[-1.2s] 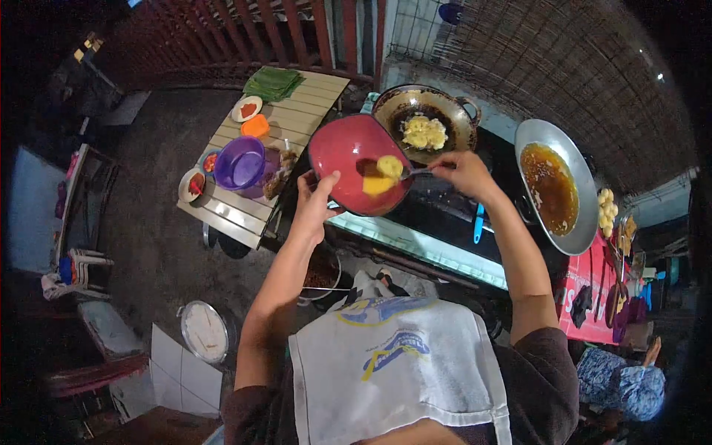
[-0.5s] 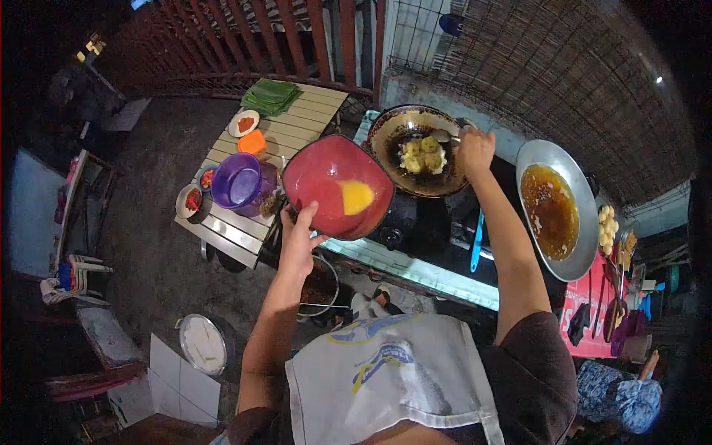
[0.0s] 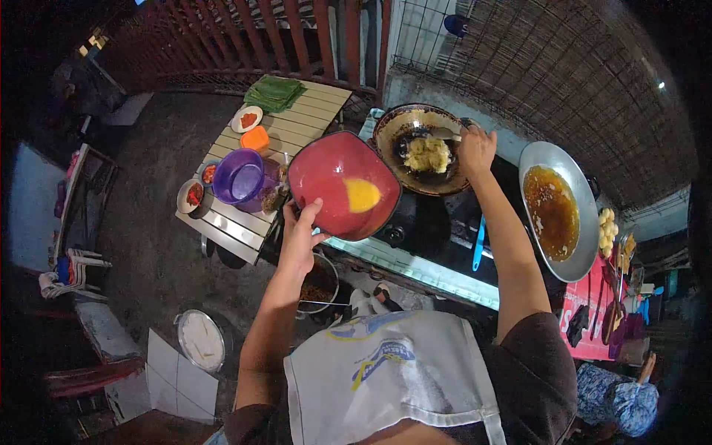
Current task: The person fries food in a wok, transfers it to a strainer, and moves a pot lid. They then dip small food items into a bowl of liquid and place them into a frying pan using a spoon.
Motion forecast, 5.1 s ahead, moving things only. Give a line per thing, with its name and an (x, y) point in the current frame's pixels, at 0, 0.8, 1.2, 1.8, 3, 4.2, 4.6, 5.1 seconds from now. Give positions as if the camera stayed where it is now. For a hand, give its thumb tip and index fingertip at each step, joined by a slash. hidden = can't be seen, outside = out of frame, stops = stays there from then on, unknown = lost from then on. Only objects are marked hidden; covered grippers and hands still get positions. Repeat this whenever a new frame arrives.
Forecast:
red squarish bowl: (344, 186) (341, 201) (341, 206) (339, 178) (333, 193) (332, 219) (327, 224) (308, 252)
metal spoon: (453, 136) (383, 198) (380, 209) (424, 155) (451, 158) (432, 159) (447, 159) (338, 253)
left hand: (317, 201)/(306, 196) (319, 209)/(301, 202) (319, 214)/(301, 206) (315, 193)/(302, 186) (307, 209)/(297, 202) (304, 235)/(296, 225) (300, 240)/(291, 230) (288, 273)/(281, 262)
right hand: (466, 136)/(465, 136) (412, 201)/(408, 195) (405, 212)/(403, 206) (447, 167)/(444, 161) (469, 164)/(465, 158) (458, 170)/(450, 160) (466, 171)/(461, 160) (373, 249)/(366, 243)

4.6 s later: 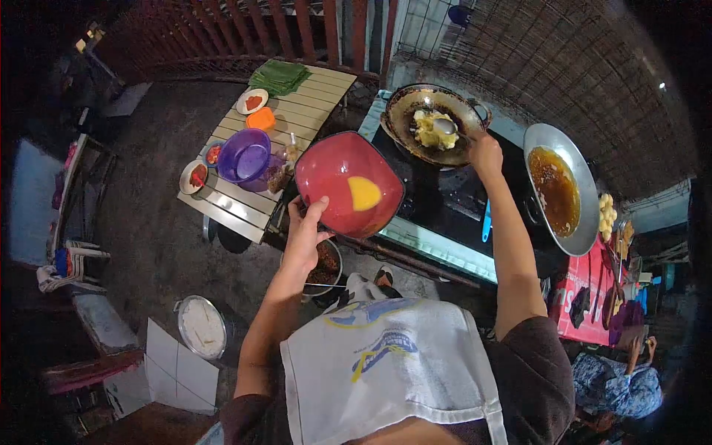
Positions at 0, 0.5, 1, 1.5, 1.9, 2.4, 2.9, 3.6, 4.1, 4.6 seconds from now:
red squarish bowl: (348, 185) (326, 216) (278, 261) (269, 241) (340, 244) (468, 294) (497, 315) (566, 355) (587, 329) (595, 295)
metal spoon: (457, 132) (357, 216) (301, 260) (286, 237) (362, 247) (482, 303) (501, 327) (565, 365) (587, 338) (598, 294)
left hand: (323, 198)/(310, 193) (306, 237)/(295, 228) (270, 288)/(263, 277) (256, 267)/(249, 253) (316, 269)/(311, 250) (443, 308)/(438, 288) (483, 312)/(481, 297) (560, 353)/(558, 346) (581, 329)/(578, 328) (590, 299)/(588, 298)
right hand: (475, 144)/(471, 134) (393, 210)/(385, 205) (339, 237)/(329, 223) (363, 289)/(368, 287) (423, 309)/(422, 305) (485, 340)/(487, 334) (476, 367)/(478, 363) (476, 424)/(474, 424) (497, 414)/(494, 415) (559, 392)/(557, 391)

